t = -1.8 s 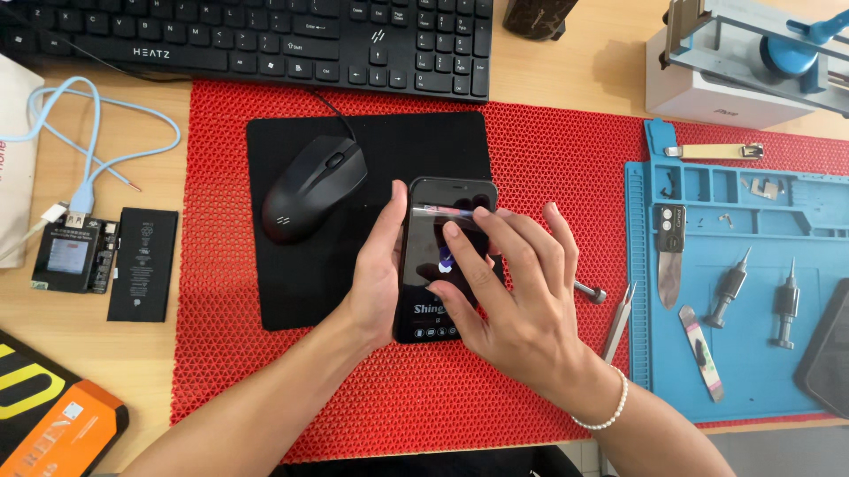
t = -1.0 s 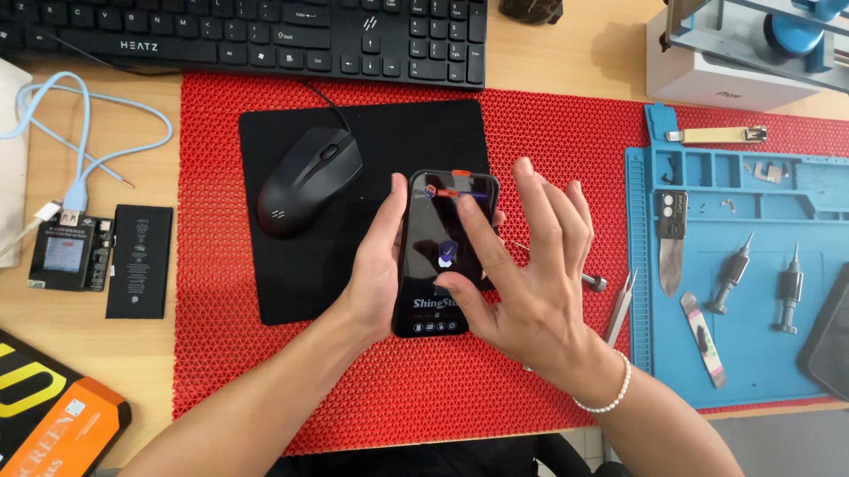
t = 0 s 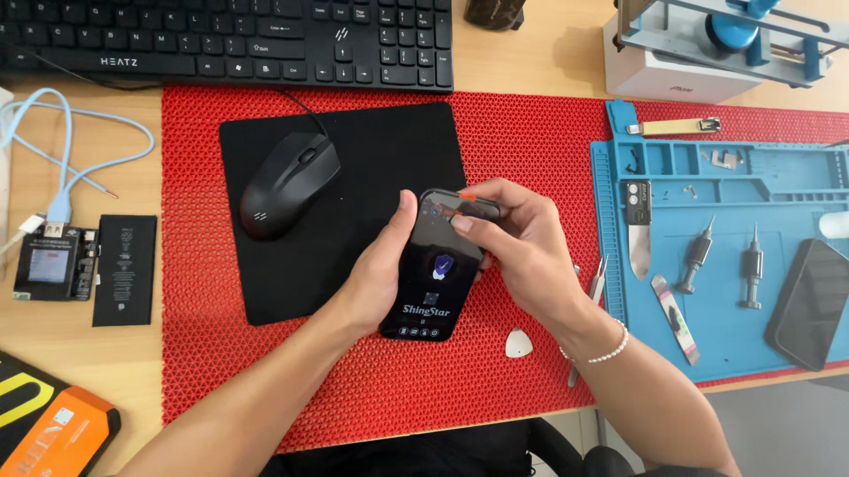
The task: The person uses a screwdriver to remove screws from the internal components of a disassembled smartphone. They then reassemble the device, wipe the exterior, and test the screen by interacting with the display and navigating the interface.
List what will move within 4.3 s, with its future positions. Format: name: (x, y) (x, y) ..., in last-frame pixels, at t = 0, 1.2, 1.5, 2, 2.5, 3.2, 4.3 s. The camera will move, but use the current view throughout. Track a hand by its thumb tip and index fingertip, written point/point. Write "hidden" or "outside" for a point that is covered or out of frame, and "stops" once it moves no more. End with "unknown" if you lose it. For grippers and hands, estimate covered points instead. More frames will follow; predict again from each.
clear ShingStar screen film: (440, 265) (444, 268) (432, 255) (425, 254) (441, 255) (436, 259) (433, 259)
left hand: (422, 209)/(474, 218) (425, 196)/(481, 233) (402, 182)/(475, 222) (396, 181)/(469, 216) (415, 189)/(472, 214) (394, 189)/(458, 214) (395, 189)/(472, 242)
right hand: (455, 231)/(453, 207) (539, 159)/(447, 201) (492, 195)/(443, 181) (475, 238)/(438, 178) (494, 231)/(462, 184) (497, 212)/(449, 198) (484, 194)/(445, 197)

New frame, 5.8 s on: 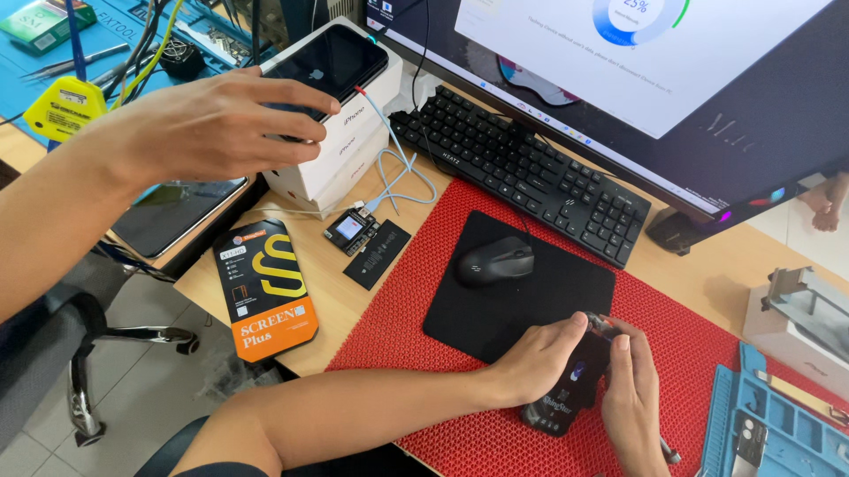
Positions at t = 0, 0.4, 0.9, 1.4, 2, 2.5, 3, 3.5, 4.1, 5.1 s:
black smartphone with purple wallpaper: (574, 376) (571, 378) (569, 378) (570, 379) (569, 379) (569, 375) (572, 379) (591, 365) (572, 331) (567, 326)
clear ShingStar screen film: (577, 374) (574, 374) (574, 374) (575, 375) (574, 375) (574, 373) (576, 377) (592, 364) (573, 331) (568, 324)
left hand: (584, 322)/(606, 341) (584, 320)/(605, 337) (584, 321)/(609, 336) (584, 322)/(608, 337) (585, 322)/(606, 339) (583, 321)/(608, 337) (574, 332)/(595, 360) (581, 305)/(625, 349) (550, 273)/(605, 309) (545, 266)/(599, 316)
right hand: (625, 345)/(604, 330) (622, 345)/(605, 331) (621, 346)/(603, 330) (621, 345)/(603, 332) (621, 345)/(603, 331) (619, 345)/(603, 331) (629, 353)/(605, 331) (656, 351)/(620, 319) (560, 384)/(622, 321) (598, 380)/(586, 364)

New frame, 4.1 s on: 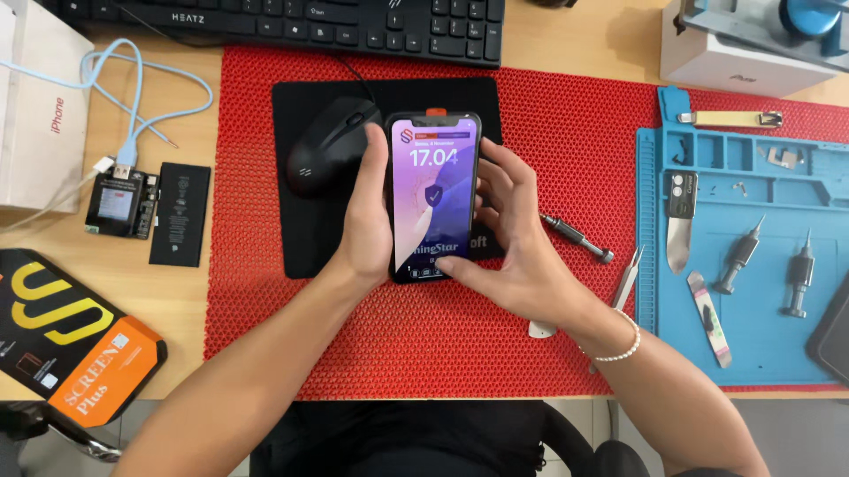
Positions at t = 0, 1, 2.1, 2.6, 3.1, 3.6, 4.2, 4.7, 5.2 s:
left hand: (370, 136)/(470, 142) (353, 131)/(463, 157) (358, 132)/(465, 151) (357, 135)/(466, 153) (361, 133)/(467, 154) (360, 132)/(468, 152) (361, 137)/(466, 154) (360, 135)/(470, 160) (361, 136)/(466, 154)
right hand: (441, 267)/(484, 154) (480, 243)/(461, 231) (494, 233)/(472, 222) (503, 246)/(469, 241) (494, 245)/(458, 246) (487, 247)/(455, 243) (490, 245)/(458, 239) (496, 239)/(465, 222) (496, 226)/(481, 201)

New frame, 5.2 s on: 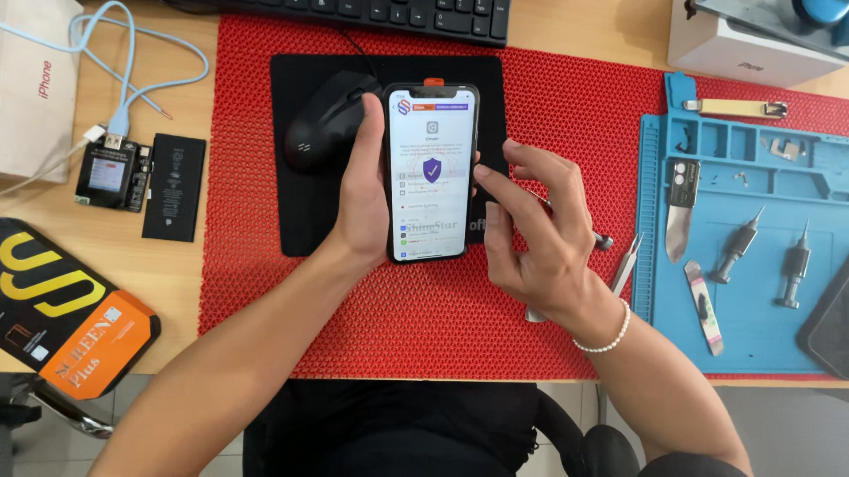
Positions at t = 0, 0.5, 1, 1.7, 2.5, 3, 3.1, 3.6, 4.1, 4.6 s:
left hand: (364, 110)/(470, 133) (363, 109)/(469, 135) (362, 111)/(468, 139) (362, 112)/(472, 139) (365, 113)/(467, 123) (368, 112)/(471, 132) (384, 121)/(472, 134) (400, 122)/(472, 152) (388, 119)/(467, 140) (389, 119)/(460, 139)
right hand: (498, 206)/(485, 180) (510, 197)/(498, 176) (510, 216)/(482, 198) (515, 227)/(481, 220) (494, 205)/(481, 170) (505, 231)/(474, 224) (509, 230)/(474, 220) stops

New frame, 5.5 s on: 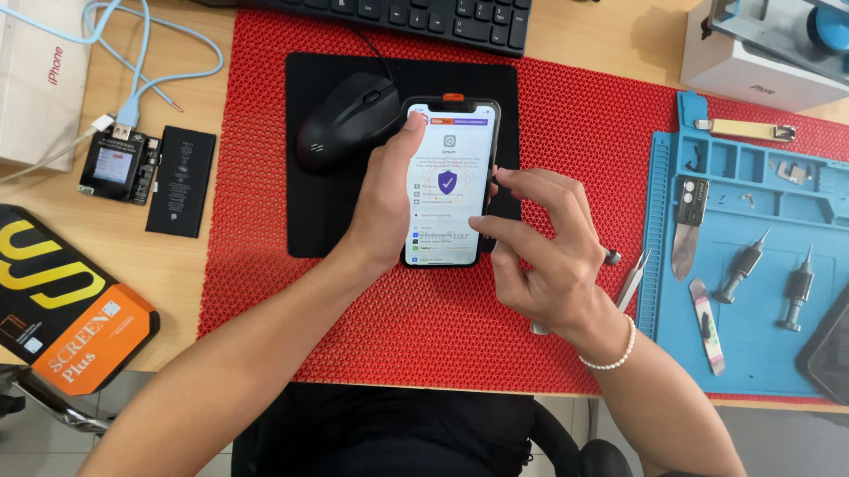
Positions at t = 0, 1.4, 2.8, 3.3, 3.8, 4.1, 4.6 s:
left hand: (418, 123)/(483, 150) (391, 117)/(482, 133) (395, 119)/(486, 140) (402, 119)/(482, 139) (401, 120)/(483, 142) (415, 123)/(489, 159) (412, 122)/(484, 150)
right hand: (514, 238)/(480, 227) (503, 233)/(471, 222) (521, 212)/(499, 190) (524, 213)/(497, 195) (504, 244)/(480, 248) (517, 241)/(487, 237) (512, 243)/(482, 239)

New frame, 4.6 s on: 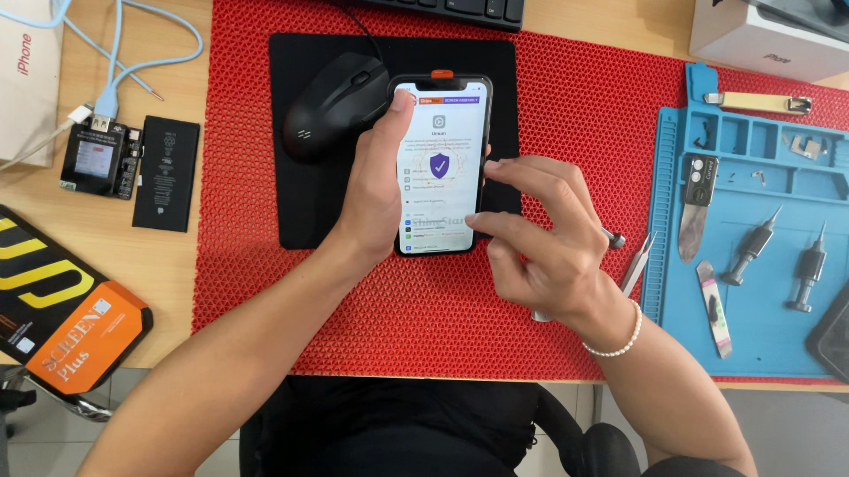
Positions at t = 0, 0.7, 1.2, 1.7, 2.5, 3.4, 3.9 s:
black smartphone with purple wallpaper: (440, 166) (440, 166) (451, 174) (466, 216) (418, 145) (400, 138) (407, 145)
clear ShingStar screen film: (440, 166) (440, 164) (451, 174) (478, 216) (521, 282) (535, 83) (535, 83)
left hand: (401, 103)/(480, 131) (383, 96)/(478, 129) (400, 100)/(499, 122) (456, 162)/(517, 184) (362, 87)/(456, 92) (331, 89)/(437, 79) (344, 92)/(442, 82)
right hand: (511, 229)/(479, 225) (504, 225)/(471, 215) (502, 195)/(492, 154) (527, 159)/(531, 153) (638, 323)/(641, 316) (456, 241)/(442, 201) (450, 239)/(433, 200)

